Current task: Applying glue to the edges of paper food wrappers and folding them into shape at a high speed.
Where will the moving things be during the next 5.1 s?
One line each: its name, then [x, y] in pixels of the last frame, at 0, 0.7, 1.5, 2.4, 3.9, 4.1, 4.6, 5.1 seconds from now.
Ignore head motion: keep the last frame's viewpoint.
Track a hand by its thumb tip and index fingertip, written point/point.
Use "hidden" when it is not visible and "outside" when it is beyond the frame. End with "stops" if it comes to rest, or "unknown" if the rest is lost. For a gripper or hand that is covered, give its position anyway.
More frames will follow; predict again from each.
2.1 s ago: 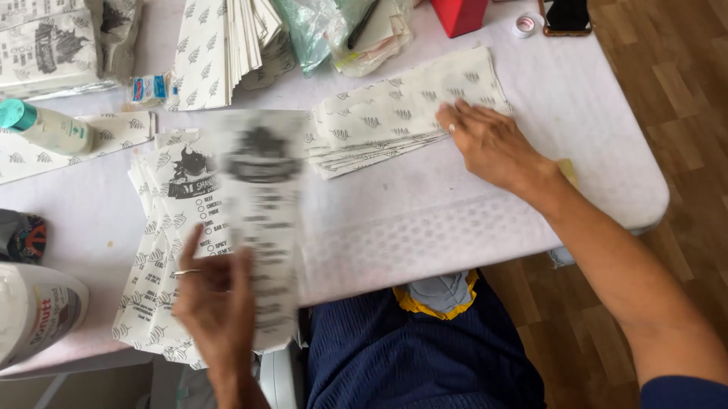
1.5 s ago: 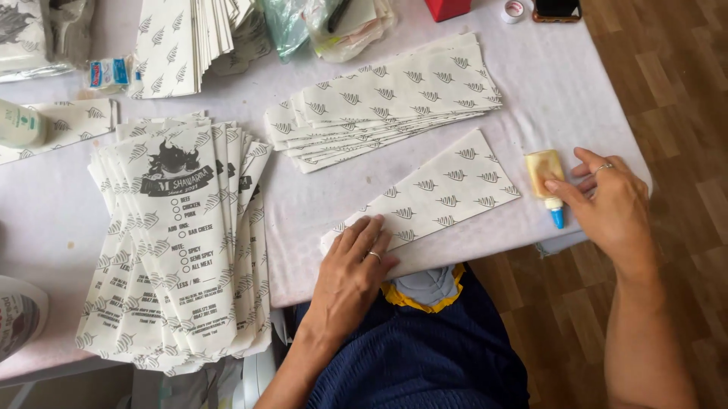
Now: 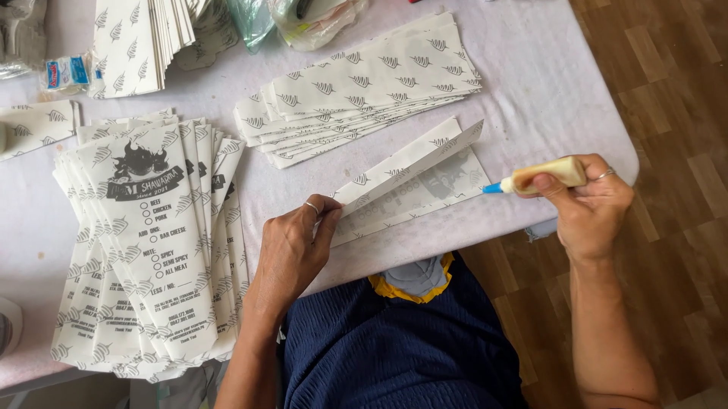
glue bottle with blue nozzle: [544, 177] [356, 224] [529, 149] [529, 149] [498, 198] [438, 209] [569, 188] [495, 200]
printed paper food wrapper: [396, 187] [392, 176] [386, 192] [387, 205] [176, 233] stops
printed paper food wrapper: [375, 72] [375, 72] [375, 72] [375, 72] [404, 186] stops
left hand: [335, 212]/[333, 213] [314, 195]/[323, 199] [353, 255]/[360, 231] [406, 270]/[389, 220] [349, 213]/[346, 208] [343, 208]/[344, 210] [343, 208]/[339, 214] [339, 206]/[336, 208]
right hand: [536, 174]/[550, 171] [347, 227]/[354, 223] [476, 170]/[472, 153] [413, 128]/[407, 96] [493, 207]/[510, 188] [428, 216]/[441, 206] [564, 185]/[586, 182] [491, 201]/[503, 195]

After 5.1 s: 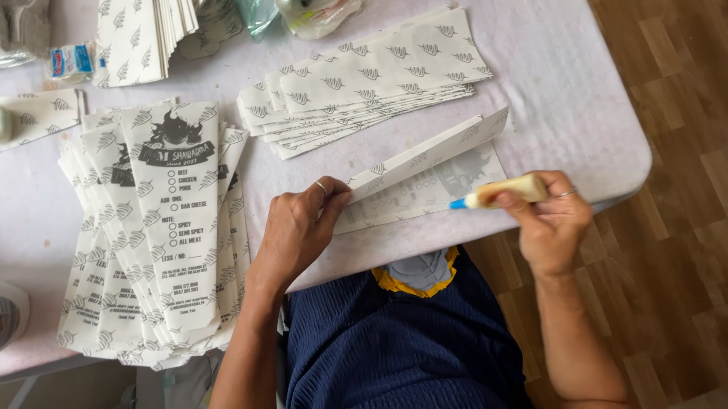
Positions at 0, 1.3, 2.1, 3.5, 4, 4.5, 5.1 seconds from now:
glue bottle with blue nozzle: [504, 192] [559, 157] [559, 157] [559, 157] [559, 157] [559, 157] [568, 160]
printed paper food wrapper: [409, 182] [404, 182] [405, 180] [404, 183] [410, 203] [159, 197] [179, 218]
printed paper food wrapper: [387, 64] [387, 64] [387, 64] [387, 64] [387, 64] [402, 110] [419, 162]
left hand: [345, 196]/[342, 198] [354, 229]/[357, 220] [349, 247]/[362, 223] [375, 221]/[364, 184] [398, 269]/[380, 221] [161, 252]/[105, 238] [366, 215]/[363, 193]
right hand: [499, 193]/[512, 187] [491, 187]/[486, 190] [482, 190]/[469, 187] [420, 247]/[389, 157] [468, 134]/[484, 92] [436, 117]/[416, 114] [560, 163]/[569, 140]

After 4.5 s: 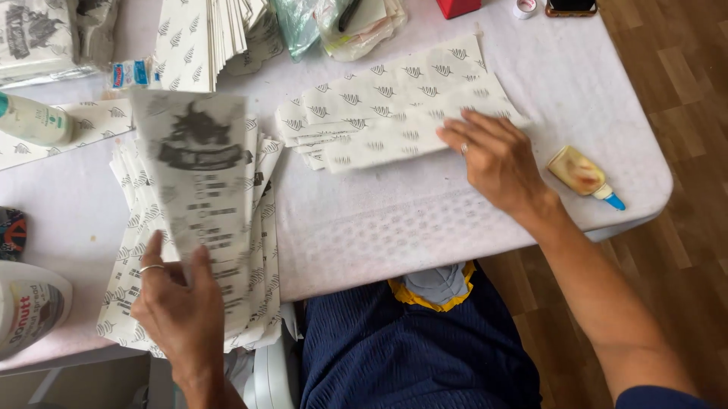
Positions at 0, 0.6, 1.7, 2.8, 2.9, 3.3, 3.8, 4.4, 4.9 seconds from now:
glue bottle with blue nozzle: [582, 175] [587, 180] [606, 173] [413, 198] [488, 182] [574, 174] stops
printed paper food wrapper: [199, 199] [215, 220] stops
printed paper food wrapper: [427, 128] [443, 176] [443, 178] [436, 175] [424, 180] [429, 181] [435, 182] [421, 202] [417, 202]
left hand: [198, 250]/[150, 234] [389, 225]/[387, 204] [372, 201]/[370, 203] [368, 206]/[369, 196] [377, 227]/[373, 197] [397, 249]/[395, 215] [368, 268]/[361, 222] [420, 272]/[417, 226] [386, 276]/[313, 235]
right hand: [459, 136]/[440, 132] [579, 184]/[587, 162] [587, 174]/[610, 175] [428, 200]/[438, 189] [503, 179]/[537, 149] [523, 174]/[519, 160] [509, 233]/[527, 170] [421, 220]/[409, 172] [462, 213]/[478, 147]

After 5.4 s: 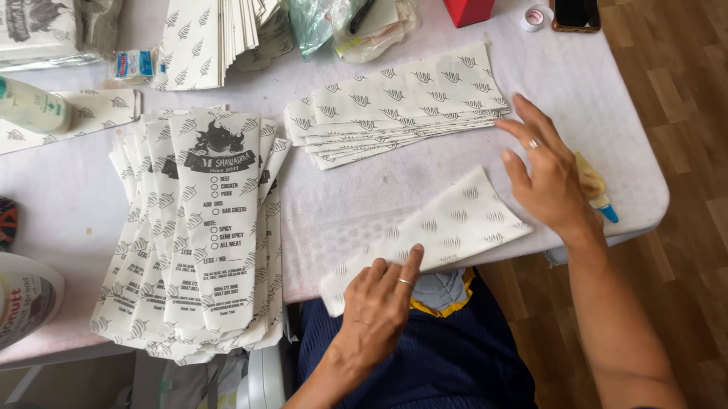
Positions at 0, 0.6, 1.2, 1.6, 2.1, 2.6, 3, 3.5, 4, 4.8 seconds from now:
glue bottle with blue nozzle: [593, 186] [593, 186] [624, 187] [495, 216] [620, 200] [535, 209] [414, 228] [535, 191] [584, 192] [584, 192]
printed paper food wrapper: [430, 239] [225, 225] stops
printed paper food wrapper: [404, 91] [426, 180] [447, 192] [442, 192] [444, 194] [438, 196] [450, 187] [435, 196] [445, 198] [434, 201]
left hand: [391, 273]/[414, 246] [216, 225]/[197, 216] [393, 231]/[394, 216] [380, 215]/[381, 215] [382, 213]/[380, 212] [382, 209]/[379, 210] [373, 203]/[375, 202] [390, 241]/[386, 209] [416, 278]/[414, 227] [446, 285]/[446, 226]
right hand: [509, 148]/[499, 121] [465, 184]/[445, 180] [588, 188]/[612, 180] [461, 223]/[467, 214] [605, 199]/[622, 202] [523, 212]/[532, 206] [399, 230]/[404, 226] [541, 183]/[573, 165] [421, 293]/[426, 222] [445, 252]/[447, 181]

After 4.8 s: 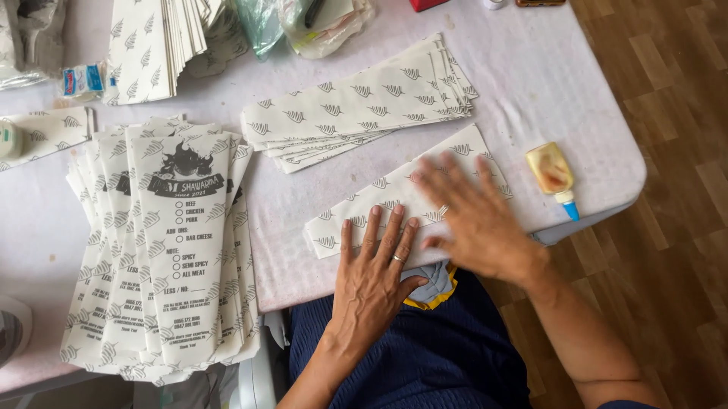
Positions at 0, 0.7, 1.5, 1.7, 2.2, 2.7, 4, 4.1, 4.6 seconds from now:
glue bottle with blue nozzle: [552, 175] [552, 175] [553, 175] [570, 175] [436, 213] [548, 186] [461, 193] [516, 176] [521, 171]
printed paper food wrapper: [404, 195] [308, 234] [171, 240] stops
printed paper food wrapper: [347, 99] [348, 102] [394, 187] [394, 188] [393, 192] [399, 189] [388, 191] stops
left hand: [424, 279]/[417, 220] [261, 263]/[236, 233] [351, 233]/[349, 205] [353, 235]/[352, 213] [336, 216]/[334, 220] [337, 215]/[331, 217] [343, 239]/[344, 220] [340, 240]/[344, 222] [345, 241]/[348, 240]
right hand: [417, 247]/[415, 173] [403, 136]/[395, 93] [537, 178]/[556, 153] [564, 173]/[584, 165] [418, 216]/[428, 207] [542, 179]/[561, 180] [480, 183]/[504, 165] [527, 160]/[554, 135] [453, 204]/[443, 205]

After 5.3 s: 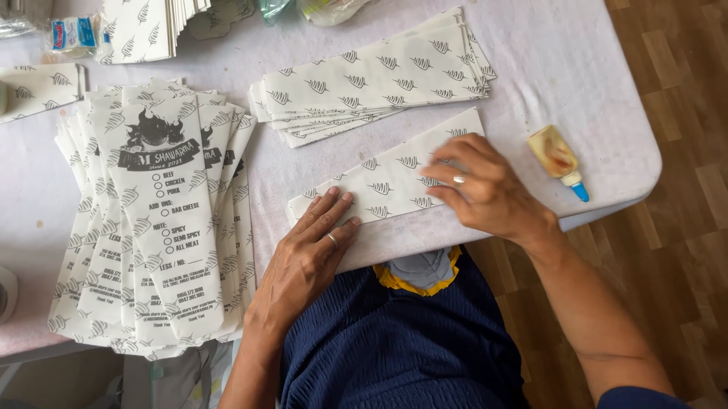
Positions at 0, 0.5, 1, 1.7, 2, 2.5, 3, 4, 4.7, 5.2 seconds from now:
glue bottle with blue nozzle: [555, 158] [555, 158] [555, 158] [555, 158] [555, 158] [555, 158] [613, 149] [593, 165] [404, 203] [371, 194]
printed paper food wrapper: [396, 176] [392, 182] [397, 180] [402, 180] [401, 205] [174, 213] stops
printed paper food wrapper: [367, 70] [367, 70] [367, 70] [367, 70] [372, 72] [405, 168] [419, 169] [417, 166] [416, 160] [417, 154]
left hand: [352, 232]/[360, 223] [344, 244]/[326, 247] [396, 238]/[315, 179] [421, 257]/[397, 199] [350, 261]/[359, 225] [192, 212]/[172, 195] [367, 215]/[364, 193] [350, 190]/[342, 189] stops
right hand: [427, 181]/[423, 173] [432, 201]/[435, 124] [432, 209]/[436, 122] [507, 123]/[468, 105] [420, 118]/[407, 77] [508, 164]/[498, 150] [589, 153]/[605, 149] [570, 166]/[590, 167] [403, 202]/[418, 198] [390, 192]/[401, 170]

